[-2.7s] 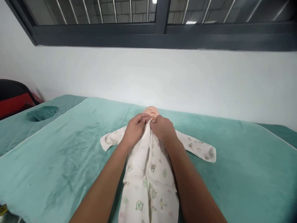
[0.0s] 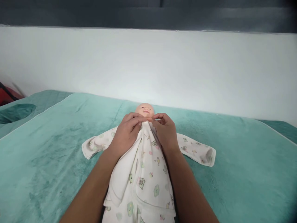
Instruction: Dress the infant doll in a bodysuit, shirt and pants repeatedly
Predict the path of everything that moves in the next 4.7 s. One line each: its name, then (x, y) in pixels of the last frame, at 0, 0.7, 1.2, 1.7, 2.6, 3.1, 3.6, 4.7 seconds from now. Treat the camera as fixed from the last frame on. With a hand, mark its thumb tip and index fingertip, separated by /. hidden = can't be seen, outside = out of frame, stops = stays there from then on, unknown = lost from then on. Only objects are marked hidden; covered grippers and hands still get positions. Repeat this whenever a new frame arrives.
left hand: (140, 122)/(149, 122) (145, 146)/(146, 135) (150, 146)/(152, 130) (149, 137)/(148, 138) (147, 132)/(146, 132) (149, 132)/(146, 128) (145, 134)/(147, 130) (142, 154)/(143, 155)
right hand: (153, 121)/(153, 119) (147, 141)/(154, 146) (155, 130)/(154, 135) (151, 132)/(150, 132) (152, 132)/(149, 132) (147, 138)/(148, 134) (150, 132)/(151, 132) (147, 151)/(158, 158)

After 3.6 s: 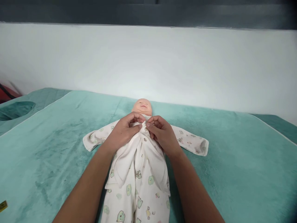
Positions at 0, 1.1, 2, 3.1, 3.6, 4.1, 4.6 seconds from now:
left hand: (142, 125)/(145, 122) (139, 142)/(141, 143) (144, 140)/(141, 139) (145, 140)/(141, 135) (137, 143)/(139, 137) (137, 141)/(138, 136) (141, 139)/(140, 141)
right hand: (147, 123)/(148, 124) (144, 139)/(154, 146) (144, 135)/(150, 146) (138, 148)/(144, 139) (139, 146)/(147, 137) stops

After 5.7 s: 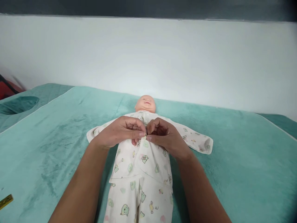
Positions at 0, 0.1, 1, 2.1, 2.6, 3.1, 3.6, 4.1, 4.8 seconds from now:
white printed baby shirt: (142, 147) (142, 147) (142, 147) (143, 145) (143, 145) (143, 145) (143, 142) stops
left hand: (146, 134)/(145, 136) (146, 134)/(145, 136) (149, 122)/(154, 119) (147, 118)/(151, 112) (146, 118)/(151, 113) (146, 118)/(150, 114) (126, 123)/(127, 116) (93, 138)/(88, 133) (77, 133)/(76, 129)
right hand: (147, 137)/(152, 133) (147, 136)/(152, 133) (148, 123)/(145, 113) (150, 121)/(145, 116) (150, 121)/(148, 115) (150, 121)/(144, 115) (164, 123)/(161, 116) (203, 143)/(206, 141) (211, 130)/(211, 126)

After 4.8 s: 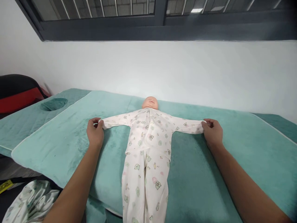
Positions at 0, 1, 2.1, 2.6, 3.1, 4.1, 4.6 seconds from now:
left hand: (102, 122)/(101, 120) (111, 139)/(113, 133) outside/(138, 214) outside (140, 130)/(135, 122) (137, 131)/(137, 123) (139, 121)/(138, 115)
right hand: (203, 123)/(204, 120) (162, 155)/(159, 149) unknown

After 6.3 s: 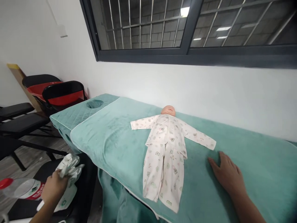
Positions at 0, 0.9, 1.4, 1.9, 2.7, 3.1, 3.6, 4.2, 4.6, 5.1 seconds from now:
crumpled white garment with teal print: hidden (182, 142) (224, 166) (258, 184) stops
right hand: (210, 158)/(218, 152) (179, 150)/(189, 131) unknown

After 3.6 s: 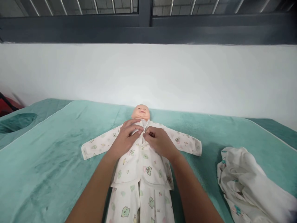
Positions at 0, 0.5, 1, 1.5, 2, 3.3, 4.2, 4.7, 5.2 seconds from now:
white printed baby shirt: (142, 152) (141, 154) (139, 154) (139, 154) (139, 154) (139, 155) (135, 151) (137, 147) (135, 145)
left hand: (140, 130)/(145, 132) (141, 145)/(145, 144) (144, 147)/(142, 150) (144, 145)/(143, 150) unknown
right hand: (146, 134)/(152, 140) (155, 134)/(159, 141) (141, 151)/(153, 155) (142, 154)/(153, 156) (150, 155)/(157, 155) (150, 144)/(154, 147) (194, 149)/(195, 154) (124, 131)/(122, 128) (118, 137)/(119, 133)

